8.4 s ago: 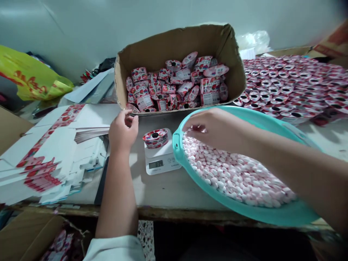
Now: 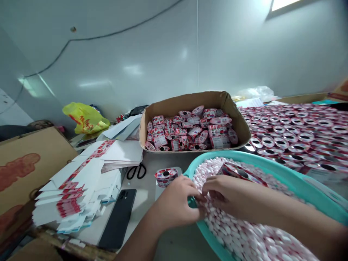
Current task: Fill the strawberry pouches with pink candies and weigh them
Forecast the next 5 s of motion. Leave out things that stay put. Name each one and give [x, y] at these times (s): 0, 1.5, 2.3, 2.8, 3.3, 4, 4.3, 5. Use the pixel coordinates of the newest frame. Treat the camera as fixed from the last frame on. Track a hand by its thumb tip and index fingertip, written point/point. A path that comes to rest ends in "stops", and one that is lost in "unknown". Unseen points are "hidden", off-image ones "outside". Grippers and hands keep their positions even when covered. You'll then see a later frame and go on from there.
red strawberry pouch: [166, 177] [166, 177] [168, 178] [167, 178] [167, 178] [168, 175] [177, 160] [187, 168]
left hand: [204, 212]/[208, 207] [167, 168]/[165, 164] [168, 173]/[171, 171] [167, 165]/[166, 163] [166, 167]/[163, 165] [163, 179]/[165, 174] [176, 166]/[176, 156] [183, 172]/[188, 164]
right hand: [212, 198]/[211, 203] [215, 200]/[206, 201] [216, 196]/[204, 198] [211, 195]/[204, 196] [206, 180]/[203, 182] [209, 199]/[199, 200] [206, 195]/[199, 198] [209, 198]/[204, 205]

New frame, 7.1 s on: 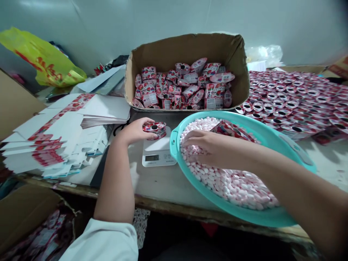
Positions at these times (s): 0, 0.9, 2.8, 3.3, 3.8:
red strawberry pouch: [154, 130] [145, 113] [143, 110] [144, 112] [154, 121]
left hand: [157, 137]/[156, 124] [150, 118]/[144, 110] [145, 116]/[141, 109] [147, 118]/[143, 112] [154, 126]/[153, 118]
right hand: [196, 155]/[182, 151] [198, 150]/[190, 152] unknown

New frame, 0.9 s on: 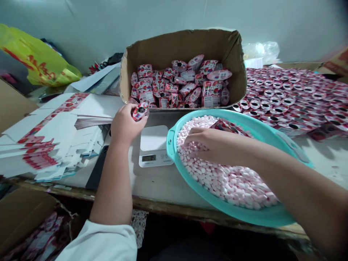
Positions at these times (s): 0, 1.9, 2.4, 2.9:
red strawberry pouch: [140, 112] [139, 109] [140, 111] [151, 119]
left hand: [146, 117]/[139, 109] [140, 115]/[137, 108] [143, 116]/[139, 111] [151, 125]/[149, 117]

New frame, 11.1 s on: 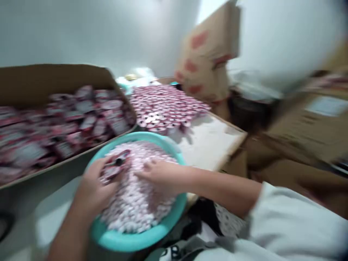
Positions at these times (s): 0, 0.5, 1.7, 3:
red strawberry pouch: [115, 167] [110, 170] [106, 170] [107, 171]
handful of pink candies: hidden hidden [120, 138] [145, 175]
right hand: [144, 203]/[132, 179] [144, 195]/[135, 184] [119, 144]/[113, 146] [145, 180]/[134, 175]

